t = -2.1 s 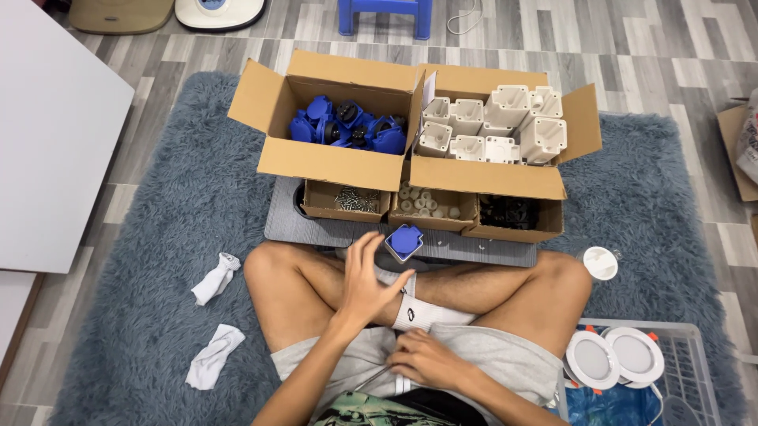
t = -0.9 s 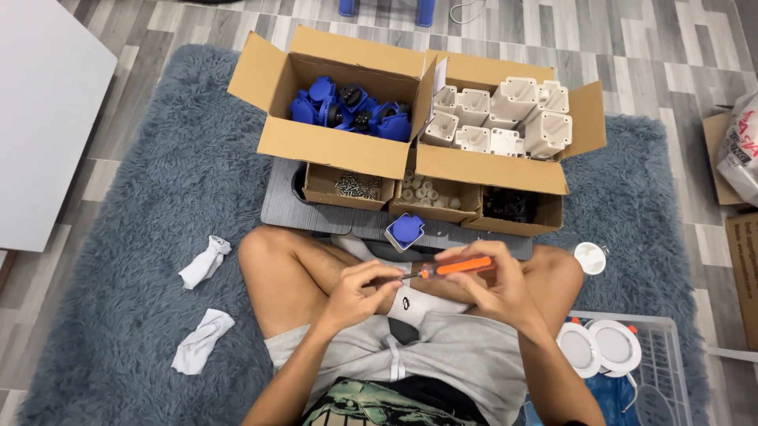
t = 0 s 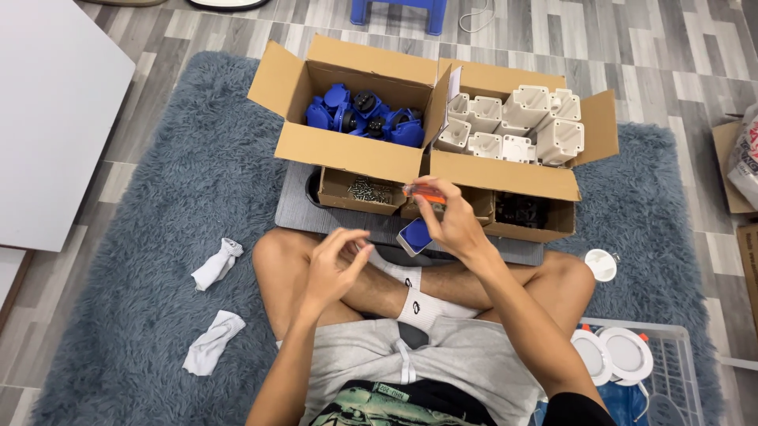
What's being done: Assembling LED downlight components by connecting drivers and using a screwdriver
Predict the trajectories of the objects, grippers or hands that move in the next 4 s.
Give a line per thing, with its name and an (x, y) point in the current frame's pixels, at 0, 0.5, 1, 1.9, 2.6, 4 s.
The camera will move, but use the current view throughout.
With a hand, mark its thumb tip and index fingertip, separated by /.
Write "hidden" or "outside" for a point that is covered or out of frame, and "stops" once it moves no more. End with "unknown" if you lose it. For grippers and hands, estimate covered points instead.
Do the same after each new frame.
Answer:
orange-handled screwdriver: (415, 192) (423, 190) (460, 181) (472, 182) (481, 183) (515, 175)
small metal screw: hidden hidden hidden (378, 175) (382, 176) (435, 200)
left hand: (371, 248)/(370, 236) (369, 202)/(365, 187) (377, 179)/(378, 167) (375, 182)/(381, 176) (377, 182)/(374, 173) (419, 234)/(411, 207)
right hand: (415, 197)/(429, 180) (432, 194)/(444, 177) (484, 183)/(506, 169) (498, 181)/(521, 170) (515, 180)/(537, 169) (535, 165)/(590, 128)

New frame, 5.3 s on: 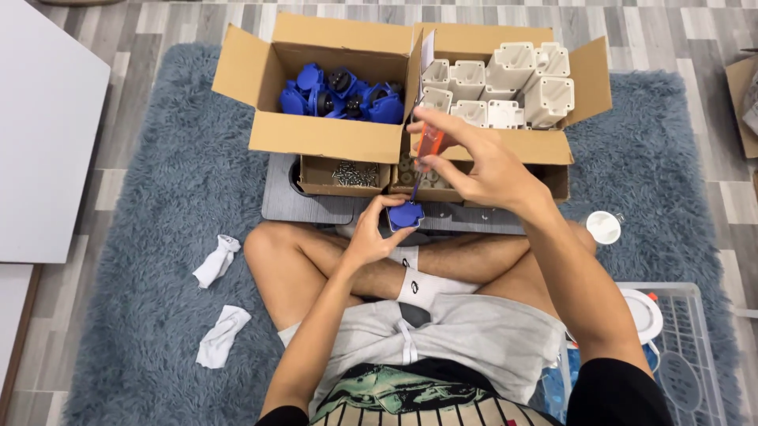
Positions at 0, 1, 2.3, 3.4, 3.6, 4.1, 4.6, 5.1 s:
orange-handled screwdriver: (424, 160) (423, 167) (422, 171) (419, 168) (420, 171) stops
right hand: (429, 158)/(417, 108) (407, 171)/(401, 124) (427, 174)/(398, 122) (396, 169)/(392, 118) (430, 175)/(395, 118) (400, 171)/(395, 126) (426, 180)/(395, 136) (411, 190)/(412, 142)

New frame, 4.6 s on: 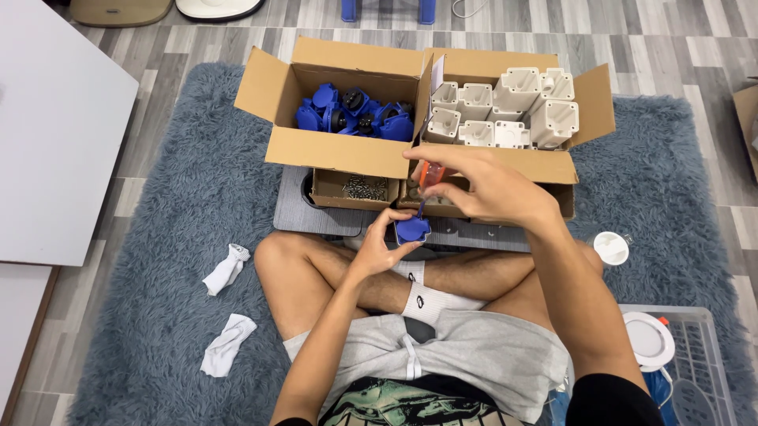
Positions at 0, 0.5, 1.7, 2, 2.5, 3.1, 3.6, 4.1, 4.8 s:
orange-handled screwdriver: (428, 186) (425, 187) (427, 186) (426, 186) (428, 186) (430, 185) (441, 168) (411, 178) (427, 174)
left hand: (418, 246)/(409, 220) (419, 246)/(408, 220) (421, 246)/(410, 220) (421, 247)/(410, 221) (421, 246)/(411, 221) (421, 246)/(411, 221) (428, 245)/(409, 217) (426, 242)/(408, 213) (385, 196)/(371, 175)
right hand: (433, 192)/(405, 150) (419, 201)/(421, 156) (429, 195)/(418, 151) (425, 193)/(411, 150) (426, 196)/(418, 152) (424, 192)/(420, 145) (462, 165)/(478, 132) (422, 182)/(429, 163) (444, 175)/(456, 156)

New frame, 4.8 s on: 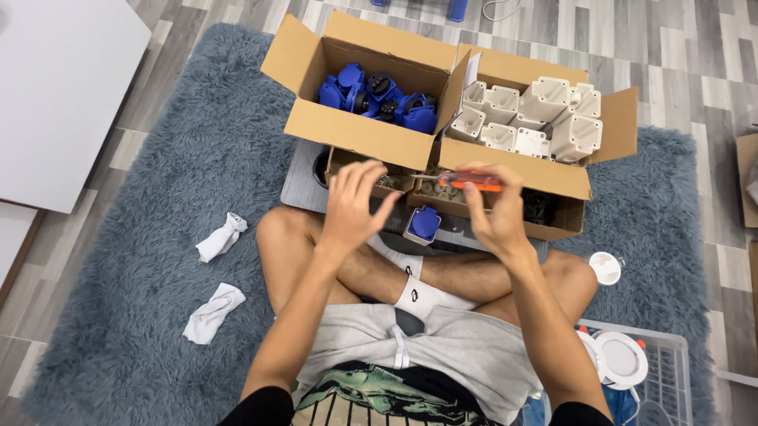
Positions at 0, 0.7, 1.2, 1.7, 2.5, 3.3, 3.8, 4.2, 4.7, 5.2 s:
orange-handled screwdriver: (450, 179) (485, 175) (485, 176) (490, 182) (503, 193) (512, 195) (487, 184) (472, 186) (478, 182) (471, 189)
small metal screw: hidden hidden (381, 169) (393, 177) (400, 183) (424, 217) (438, 212) hidden hidden hidden
left hand: (399, 193)/(389, 170) (393, 175)/(396, 165) (379, 167)/(382, 163) (390, 178)/(393, 175) (396, 184)/(401, 180) (423, 225)/(429, 213) (427, 248)/(429, 209) (433, 243)/(429, 214) stops
right hand: (466, 182)/(483, 165) (518, 175)/(540, 162) (521, 177)/(540, 163) (527, 182)/(550, 165) (548, 200)/(572, 184) (541, 192)/(595, 153) (499, 179)/(524, 143) (482, 186)/(493, 140) (453, 171)/(479, 130) (472, 189)/(460, 144)

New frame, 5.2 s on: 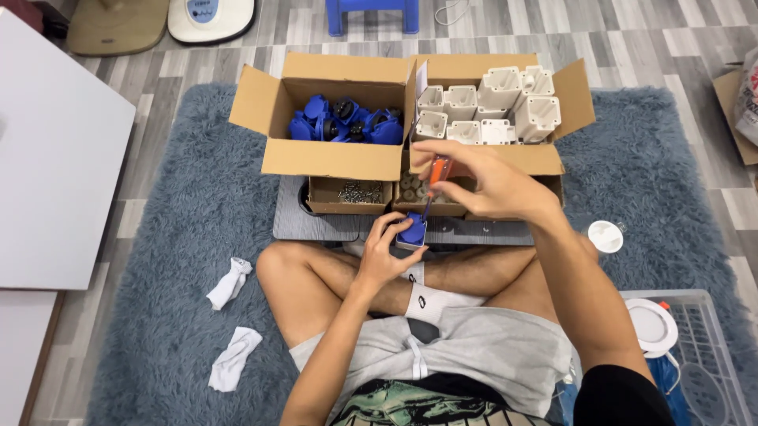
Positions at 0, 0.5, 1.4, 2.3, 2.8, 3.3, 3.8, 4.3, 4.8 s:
right hand: (436, 186)/(414, 146) (412, 182)/(414, 141) (409, 186)/(413, 143) (411, 184)/(407, 144) (419, 188)/(411, 148) (437, 186)/(407, 141) (409, 181)/(408, 138) (428, 190)/(406, 157) (420, 189)/(403, 148)

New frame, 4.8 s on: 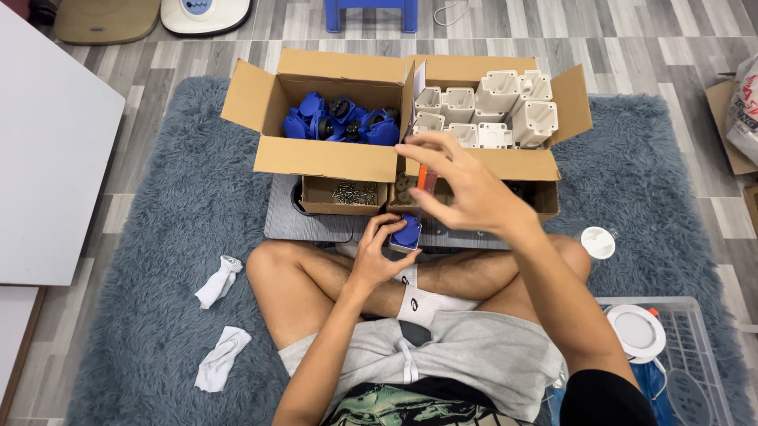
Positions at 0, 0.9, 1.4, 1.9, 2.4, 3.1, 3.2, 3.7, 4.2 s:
orange-handled screwdriver: (424, 189) (429, 190) (431, 186) (428, 187) (426, 186) (413, 184) (406, 186) (382, 185) (433, 212)
left hand: (417, 249)/(406, 222) (418, 249)/(406, 222) (418, 250)/(407, 222) (419, 248)/(407, 221) (419, 247)/(407, 219) (419, 245)/(407, 218) (419, 245)/(407, 217) (423, 249)/(404, 222) (371, 244)/(366, 229)
right hand: (415, 191)/(398, 148) (439, 195)/(408, 143) (404, 188)/(406, 144) (428, 196)/(409, 146) (411, 191)/(415, 142) (422, 188)/(440, 170) (409, 191)/(424, 178) (380, 195)/(390, 185) (449, 222)/(470, 215)

